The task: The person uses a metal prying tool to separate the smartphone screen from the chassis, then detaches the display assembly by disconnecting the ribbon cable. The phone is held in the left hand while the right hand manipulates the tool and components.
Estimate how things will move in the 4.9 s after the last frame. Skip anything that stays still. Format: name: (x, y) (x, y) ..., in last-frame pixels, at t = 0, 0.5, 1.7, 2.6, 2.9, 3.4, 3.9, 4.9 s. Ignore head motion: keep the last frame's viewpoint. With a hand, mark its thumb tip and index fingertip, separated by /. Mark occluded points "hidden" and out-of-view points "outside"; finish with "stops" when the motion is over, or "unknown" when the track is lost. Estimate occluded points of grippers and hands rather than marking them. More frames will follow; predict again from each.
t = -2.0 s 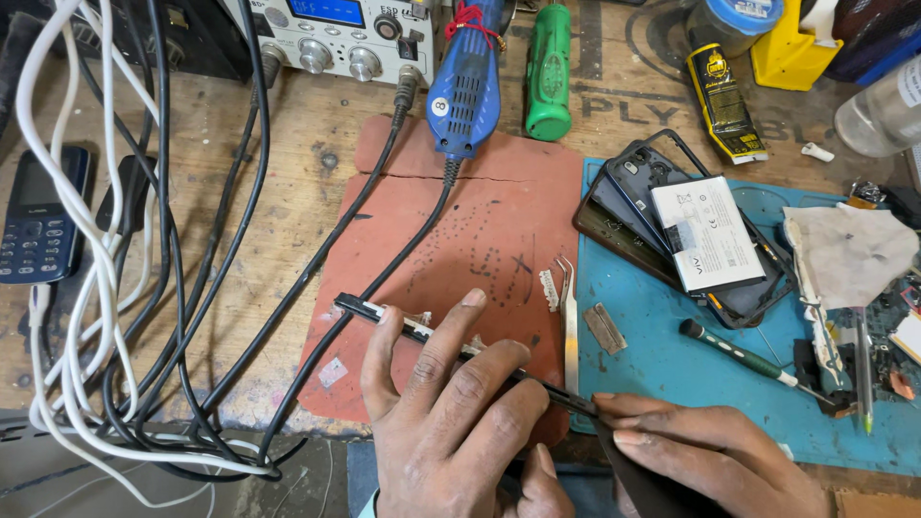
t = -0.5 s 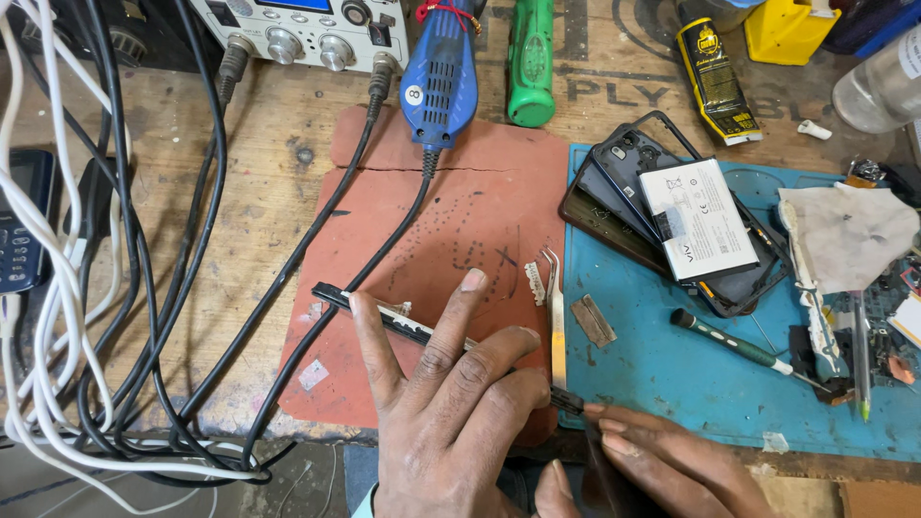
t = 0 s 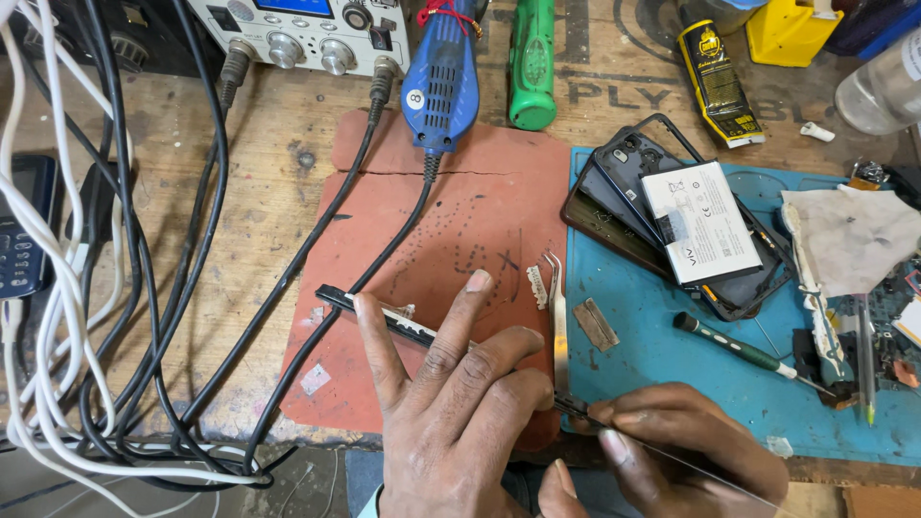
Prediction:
black smartphone with display: (424, 337) (427, 344) (434, 339) (452, 353) (565, 281) (544, 252) (511, 254) (497, 271)
black and yellow Heera Super OG card: (676, 463) (754, 306) (588, 258) stops
left hand: (558, 410)/(539, 395) (574, 417)/(536, 399) (550, 415)/(529, 377) (558, 431)/(533, 399) (630, 346)/(530, 216) (615, 314)/(488, 147) (566, 331)/(441, 150) (559, 359)/(466, 226)
right hand: (609, 440)/(624, 418) (624, 421)/(618, 406) (575, 425)/(572, 377) (598, 451)/(609, 402) (615, 267)/(593, 201) (590, 186)/(570, 135) (570, 388)/(467, 138) (551, 387)/(454, 159)

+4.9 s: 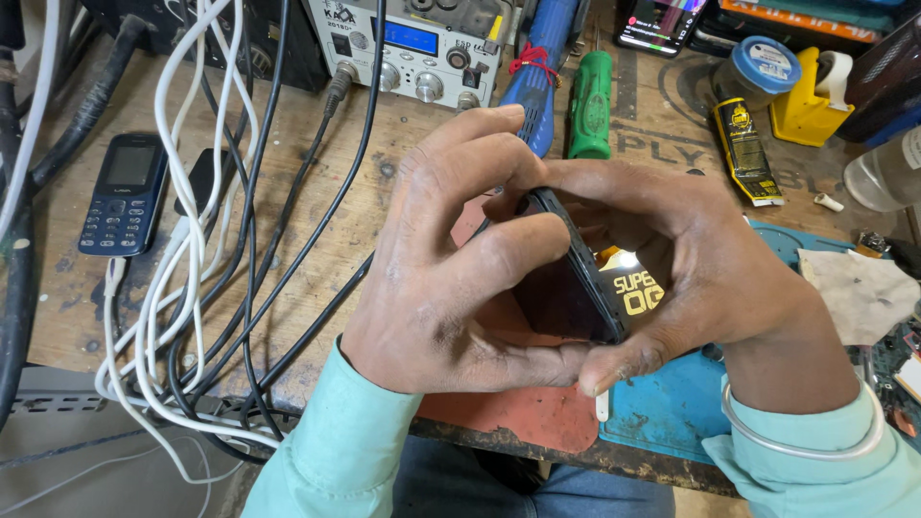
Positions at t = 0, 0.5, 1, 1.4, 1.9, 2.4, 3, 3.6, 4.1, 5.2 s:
black smartphone with display: (564, 281) (562, 253) (567, 270) (567, 281) (564, 241) (564, 242) (562, 244) (565, 276) (552, 277) (546, 292)
left hand: (612, 364)/(554, 236) (610, 373)/(590, 283) (618, 385)/(596, 320) (615, 391)/(603, 340) (561, 359)/(617, 280) (561, 397)/(610, 276) (552, 403)/(603, 271) (564, 386)/(614, 259) (578, 375)/(597, 269) (571, 319)/(600, 258)
right hand: (600, 389)/(530, 184) (603, 375)/(538, 197) (602, 383)/(526, 201) (602, 371)/(539, 194) (630, 278)/(605, 156) (626, 306)/(653, 250) (603, 307)/(637, 240) (585, 300)/(633, 220) (551, 319)/(593, 234) (579, 300)/(583, 260)

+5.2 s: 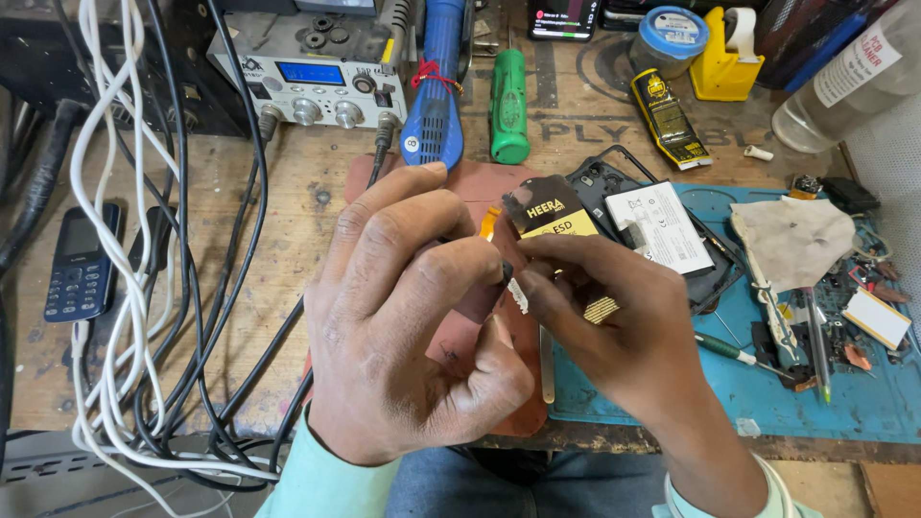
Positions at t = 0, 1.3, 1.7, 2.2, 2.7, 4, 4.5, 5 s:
black smartphone with display: (475, 288) (465, 280) (459, 272) (459, 264) (453, 265) (467, 264) (453, 257) (407, 289)
left hand: (488, 310)/(488, 250) (556, 343)/(494, 253) (552, 336)/(485, 278) (511, 354)/(420, 240) (512, 310)/(359, 222) (557, 336)/(369, 240) (514, 297)/(353, 206) (459, 279)/(298, 229)
right hand: (522, 289)/(520, 250) (490, 294)/(556, 198) (494, 319)/(594, 215) (498, 319)/(599, 197) (538, 296)/(652, 170) (556, 294)/(701, 148) (557, 254)/(630, 156) (549, 312)/(536, 276)

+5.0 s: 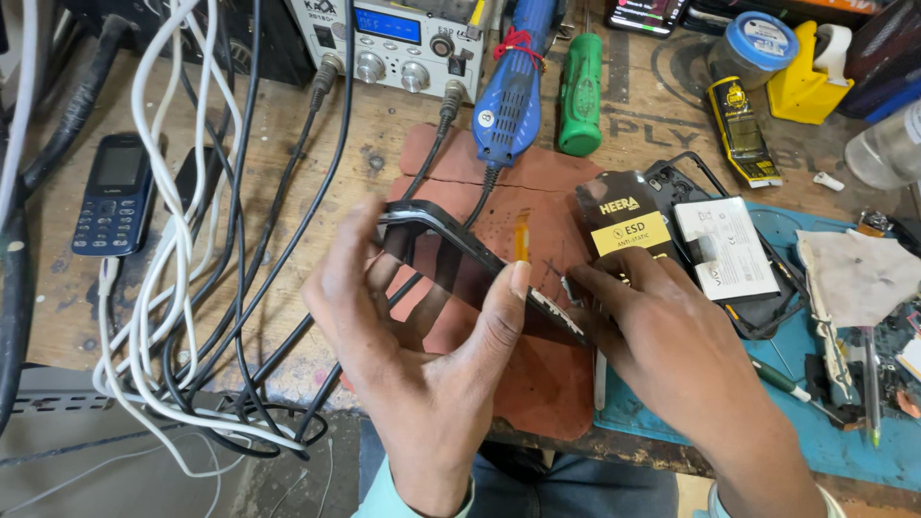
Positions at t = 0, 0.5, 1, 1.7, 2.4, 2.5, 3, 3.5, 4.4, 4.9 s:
black smartphone with display: (468, 273) (477, 273) (495, 261) (538, 253) (545, 258) (549, 258) (552, 259) (558, 264) (448, 294) (482, 374)
small metal prying blade: (567, 289) (596, 259) (631, 223) (617, 206) (621, 216) (623, 218) (629, 221) (643, 216) (586, 262) (603, 289)
left hand: (520, 270)/(364, 193) (553, 283)/(410, 226) (579, 272)/(452, 207) (601, 277)/(504, 196) (599, 285)/(521, 214) (599, 277)/(524, 207) (618, 284)/(537, 217) (630, 280)/(542, 215) (530, 324)/(359, 268) (467, 411)/(362, 221)
right hand: (587, 316)/(578, 277) (575, 292)/(590, 272) (631, 234)/(637, 199) (613, 237)/(658, 213) (623, 263)/(656, 231) (622, 263)/(647, 231) (635, 262)/(663, 233) (664, 237)/(689, 210) (615, 287)/(613, 258) (654, 322)/(666, 300)

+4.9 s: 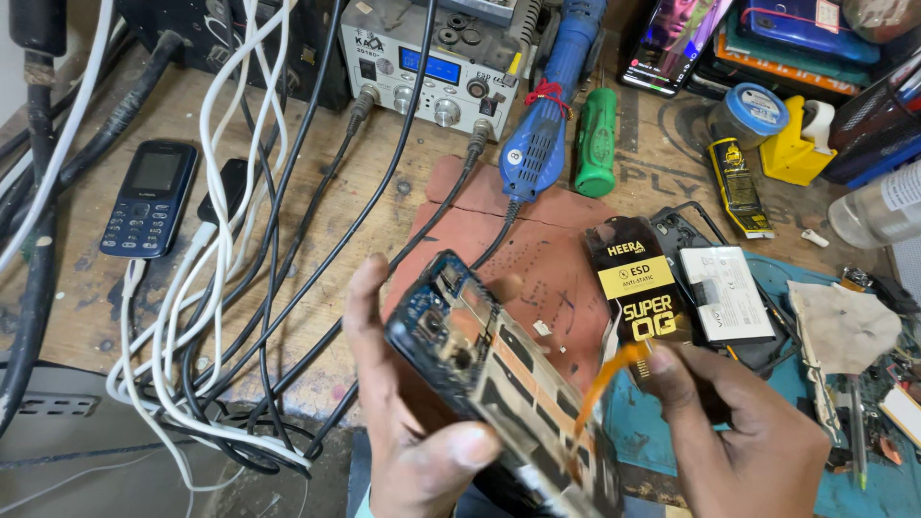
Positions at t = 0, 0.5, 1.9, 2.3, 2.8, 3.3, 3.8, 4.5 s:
black smartphone with display: (504, 396) (489, 376) (532, 283) (533, 302) (546, 290) (543, 288) (551, 287) (554, 288)
small metal prying blade: (604, 323) (614, 345) hidden hidden hidden hidden hidden hidden
left hand: (496, 430)/(389, 241) (428, 373)/(388, 244) (550, 346)/(468, 223) (532, 346)/(471, 233) (569, 390)/(509, 267) (568, 397)/(500, 272) (574, 400)/(504, 274) (575, 405)/(513, 272)
right hand: (653, 358)/(664, 338) (616, 375)/(638, 368) (580, 357)/(607, 278) (592, 422)/(593, 294) (604, 411)/(607, 292) (605, 408)/(612, 290) (605, 410)/(614, 292) (614, 408)/(615, 293)

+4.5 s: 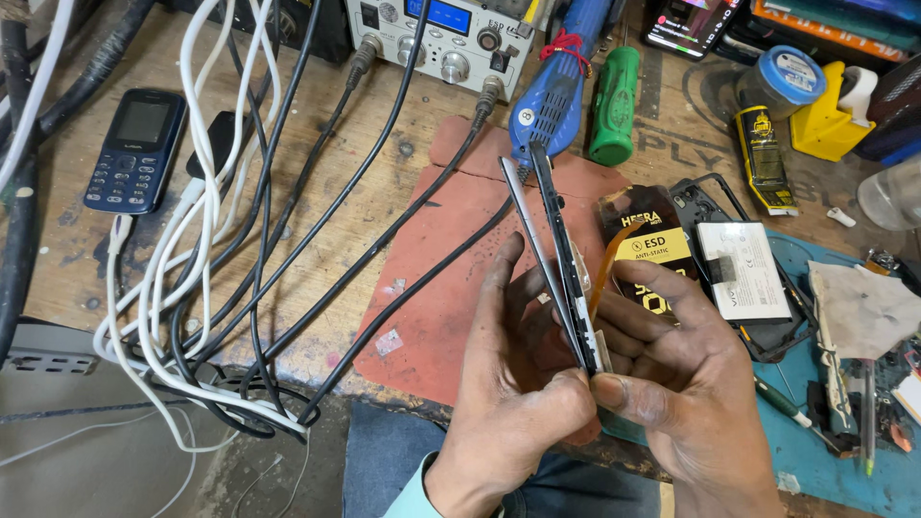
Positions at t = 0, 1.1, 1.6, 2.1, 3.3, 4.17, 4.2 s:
black smartphone with display: (561, 262) (579, 288) (593, 275) (629, 267) (594, 332) (554, 345) (546, 344)
left hand: (578, 383)/(520, 243) (574, 342)/(546, 258) (567, 343)/(529, 262) (624, 384)/(516, 247) (312, 340)/(411, 199) (353, 349)/(418, 232) (352, 344)/(415, 226)
right hand: (618, 387)/(625, 269) (626, 393)/(637, 270) (634, 375)/(662, 263) (670, 375)/(675, 247) (634, 421)/(807, 321) (667, 370)/(858, 271) (668, 373)/(858, 273)

